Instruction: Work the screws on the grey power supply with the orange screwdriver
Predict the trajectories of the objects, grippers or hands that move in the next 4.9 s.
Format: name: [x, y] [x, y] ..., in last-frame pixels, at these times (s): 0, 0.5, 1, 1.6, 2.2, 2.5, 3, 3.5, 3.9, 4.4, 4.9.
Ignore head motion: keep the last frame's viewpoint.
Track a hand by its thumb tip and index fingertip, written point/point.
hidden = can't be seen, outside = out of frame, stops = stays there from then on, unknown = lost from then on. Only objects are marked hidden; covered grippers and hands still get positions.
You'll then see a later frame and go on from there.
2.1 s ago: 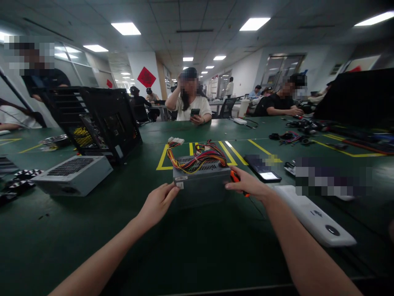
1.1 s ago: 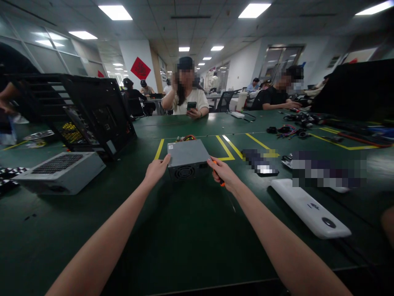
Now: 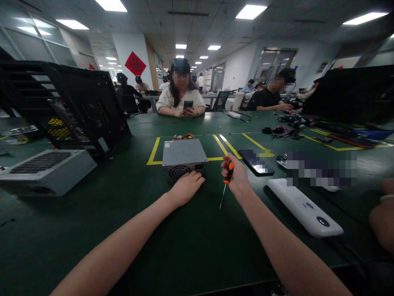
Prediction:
orange and black screwdriver: [228, 175] [232, 171] [223, 173] [232, 180] [230, 184] [225, 186] [211, 182] [209, 182] [215, 194] [210, 225] [209, 210]
left hand: [200, 185]/[204, 183] [187, 183]/[191, 179] [188, 185]/[187, 185] [200, 201]/[206, 201] [204, 206]/[207, 194] [203, 207]/[205, 195] [198, 201]/[202, 190] [195, 199]/[199, 190] [190, 195]/[197, 186] [188, 191]/[200, 183] [194, 175]/[201, 176]
right hand: [229, 153]/[226, 159] [241, 153]/[232, 161] [229, 155]/[218, 173] [247, 161]/[231, 186] [247, 163]/[229, 190] [238, 168]/[223, 194] [223, 173]/[209, 175] [205, 181]/[206, 176] [210, 196]/[211, 192] [205, 214]/[201, 205] [206, 199]/[203, 192]

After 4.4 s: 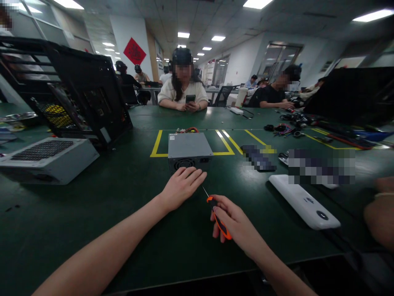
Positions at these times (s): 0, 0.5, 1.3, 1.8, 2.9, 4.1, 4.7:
orange and black screwdriver: [217, 215] [217, 201] [213, 198] [213, 197] [212, 195] [211, 199] [210, 200]
left hand: [195, 183]/[207, 176] [200, 168]/[207, 169] [199, 163]/[203, 163] [199, 164]/[203, 163] [202, 168]/[203, 165] [192, 164]/[195, 154] [192, 163]/[195, 155]
right hand: [213, 205]/[207, 197] [215, 191]/[210, 184] [211, 187]/[207, 185] [209, 187]/[209, 189] [210, 182]/[203, 187] [209, 185]/[202, 191] [205, 185]/[203, 190]

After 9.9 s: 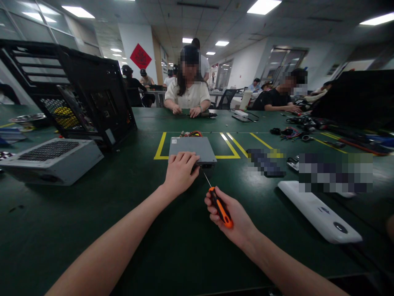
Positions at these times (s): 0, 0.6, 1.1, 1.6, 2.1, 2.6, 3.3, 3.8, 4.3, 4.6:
left hand: [198, 167]/[200, 158] [197, 167]/[200, 159] [198, 167]/[200, 159] [198, 167]/[200, 159] [197, 167]/[200, 159] [197, 167]/[200, 159] [195, 167]/[200, 158] [196, 171]/[196, 164] [201, 172]/[199, 172] [200, 172]/[199, 171]
right hand: [214, 189]/[208, 195] [213, 189]/[211, 194] [213, 190]/[206, 196] [213, 189]/[205, 194] [212, 190]/[209, 194] [214, 191]/[207, 196] [216, 191]/[213, 199] [215, 190]/[214, 198] [214, 192]/[212, 202] [214, 194]/[212, 204]

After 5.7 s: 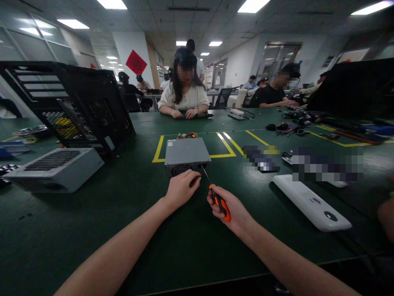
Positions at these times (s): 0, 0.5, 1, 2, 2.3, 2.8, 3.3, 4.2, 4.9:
orange and black screwdriver: [219, 201] [220, 205] [235, 216] [224, 227] [224, 227] [223, 228] [220, 219] [212, 207] [219, 224]
left hand: [199, 180]/[201, 177] [198, 181]/[200, 178] [204, 201]/[203, 198] [199, 172]/[200, 171] [201, 172]/[202, 173] [202, 176]/[202, 168] [202, 175]/[204, 170] [195, 172]/[200, 171] [196, 171]/[200, 171]
right hand: [211, 186]/[211, 194] [213, 189]/[212, 197] [231, 204]/[226, 208] [221, 214]/[214, 216] [221, 214]/[214, 216] [219, 215]/[214, 217] [214, 206]/[212, 210] [207, 195]/[206, 197] [212, 210]/[211, 214]

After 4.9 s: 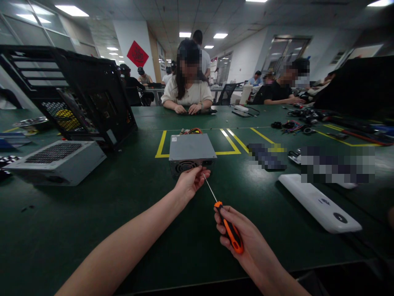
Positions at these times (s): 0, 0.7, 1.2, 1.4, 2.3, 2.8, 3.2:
orange and black screwdriver: [227, 223] [237, 218] [240, 220] [240, 223] [236, 231] [236, 230] [222, 209]
left hand: [201, 167]/[205, 168] [200, 170]/[202, 175] [207, 181]/[206, 184] [207, 178]/[208, 177] [214, 169]/[219, 170] [213, 171]/[217, 173] [201, 170]/[206, 170]
right hand: [220, 209]/[218, 212] [233, 206]/[230, 207] [236, 207]/[233, 208] [236, 211]/[232, 213] [233, 216]/[230, 220] [231, 214]/[227, 217] [217, 196]/[216, 198]

